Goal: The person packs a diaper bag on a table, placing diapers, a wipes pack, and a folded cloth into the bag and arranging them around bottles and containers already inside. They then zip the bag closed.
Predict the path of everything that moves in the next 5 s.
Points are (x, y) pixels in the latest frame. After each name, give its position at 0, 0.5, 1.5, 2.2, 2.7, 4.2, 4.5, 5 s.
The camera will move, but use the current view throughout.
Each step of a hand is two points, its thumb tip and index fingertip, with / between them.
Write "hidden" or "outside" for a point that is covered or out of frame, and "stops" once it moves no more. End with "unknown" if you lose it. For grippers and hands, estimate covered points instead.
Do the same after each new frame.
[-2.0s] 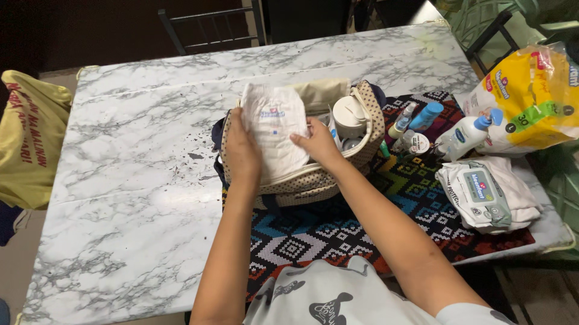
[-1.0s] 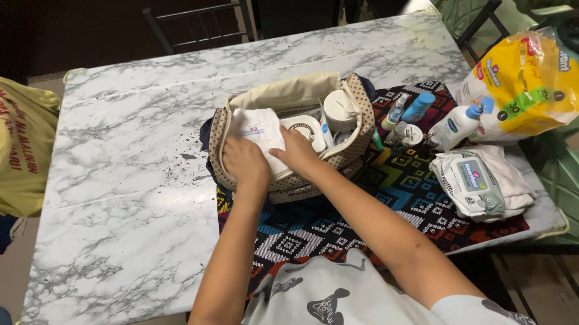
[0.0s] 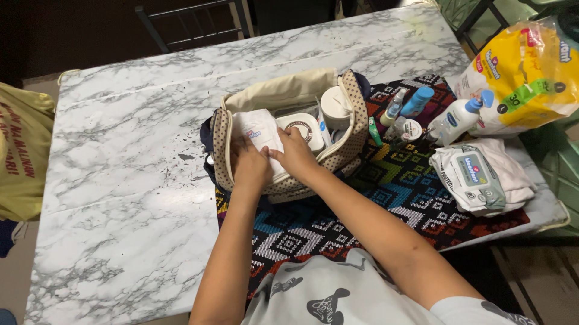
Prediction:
white disposable diapers: (259, 137) (250, 141) (272, 131) stops
pack of baby wipes: (470, 179) (470, 179) (465, 168) (458, 168) (437, 163) (255, 146) (248, 142) (242, 138)
left hand: (267, 147)/(243, 135) (281, 142)/(270, 131) (440, 176)/(428, 169) (451, 179)/(448, 180) (436, 176)/(427, 164) (242, 158)/(236, 157) (239, 162)/(230, 152) (248, 150)/(239, 138)
right hand: (271, 153)/(280, 129) (288, 152)/(287, 135) (474, 175)/(493, 166) (472, 182)/(482, 176) (451, 182)/(453, 174) (267, 159)/(271, 152) (259, 160)/(268, 151) (258, 159)/(261, 151)

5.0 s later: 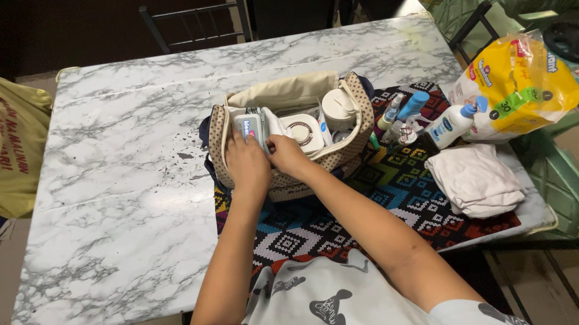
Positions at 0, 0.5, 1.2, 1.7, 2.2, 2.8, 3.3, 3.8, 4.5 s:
white folded cloth: (474, 179) (474, 179) (474, 179) (474, 179) (461, 170) (466, 160) (423, 175) (368, 179) (378, 165)
left hand: (256, 146)/(247, 133) (260, 142)/(244, 124) (267, 138)/(257, 120) (403, 173)/(415, 159) (440, 184)/(442, 176) (487, 193)/(471, 157) (480, 148)/(496, 138) (353, 171)/(345, 158) (273, 167)/(279, 155)
right hand: (265, 156)/(268, 148) (267, 156)/(270, 144) (277, 152)/(276, 133) (410, 161)/(408, 152) (471, 188)/(480, 189) (484, 157)/(483, 161) (496, 150)/(545, 120) (515, 142)/(514, 130) (559, 127)/outside

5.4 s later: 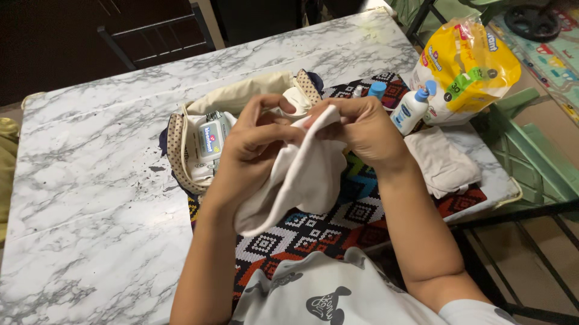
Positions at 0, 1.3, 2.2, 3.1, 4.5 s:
white folded cloth: (303, 173) (269, 171) (274, 159) (264, 169) (253, 143)
left hand: (298, 157)/(308, 137) (210, 122)/(218, 116) (236, 177)/(224, 141) (229, 143)/(221, 128) (198, 145)/(241, 123)
right hand: (315, 134)/(310, 122) (303, 159)/(293, 142) (317, 109)/(307, 102) (316, 153)/(315, 129) (247, 123)/(244, 114)

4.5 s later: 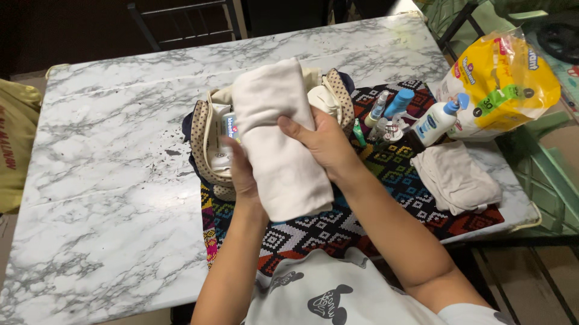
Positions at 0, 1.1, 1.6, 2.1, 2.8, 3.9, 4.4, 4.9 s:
white folded cloth: (280, 140) (283, 105) (287, 119) (283, 113) (285, 108) (295, 119) stops
off-white folded cloth: (457, 176) (457, 176) (457, 176) (457, 176) (457, 176) (457, 176) (463, 162) (457, 170)
left hand: (231, 137)/(273, 119) (285, 119)/(248, 92) (288, 129)/(272, 109) (311, 148)/(284, 110) (306, 146)/(282, 112) (406, 158)/(404, 172) (418, 159)/(424, 176) (417, 159)/(429, 163)
right hand: (285, 120)/(279, 110) (285, 103)/(291, 88) (289, 125)/(299, 95) (267, 124)/(278, 99) (272, 112)/(278, 95) (455, 192)/(467, 196) (457, 185)/(455, 189) (461, 187)/(450, 183)

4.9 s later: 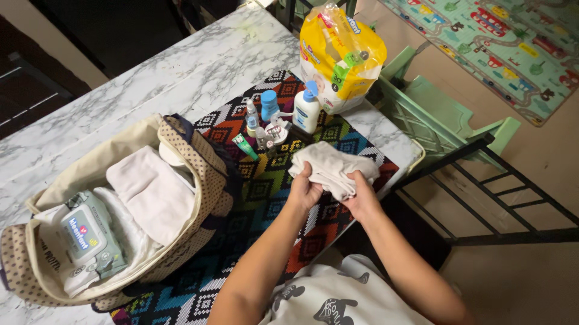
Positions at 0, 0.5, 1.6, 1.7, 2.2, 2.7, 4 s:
off-white folded cloth: (333, 168) (287, 174) outside outside outside (41, 318) outside
left hand: (306, 160)/(319, 157) (282, 173)/(300, 166) (55, 310)/(58, 271) outside/(26, 294) outside outside outside
right hand: (351, 173)/(342, 170) (286, 193)/(303, 153) (118, 291)/(90, 236) (85, 284)/(59, 274) (86, 221)/(80, 201) (92, 247)/(86, 240) (132, 273)/(110, 221)

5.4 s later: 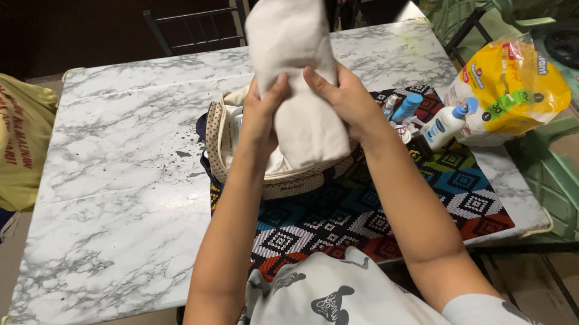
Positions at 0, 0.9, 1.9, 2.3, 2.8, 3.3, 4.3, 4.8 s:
off-white folded cloth: (297, 83) (299, 121) (301, 127) (301, 127) (301, 128) (296, 124) (304, 127) (303, 127)
left hand: (285, 77)/(285, 66) (293, 120)/(266, 103) (297, 110)/(284, 92) (298, 107)/(289, 87) (298, 102)/(289, 88) (292, 169)/(284, 108) (304, 103)/(286, 86) (306, 105)/(283, 87)
right hand: (306, 72)/(303, 67) (299, 119)/(301, 114) (300, 113)/(300, 95) (301, 115)/(299, 94) (299, 118)/(302, 96) (319, 169)/(304, 137) (304, 107)/(307, 81) (294, 104)/(304, 85)

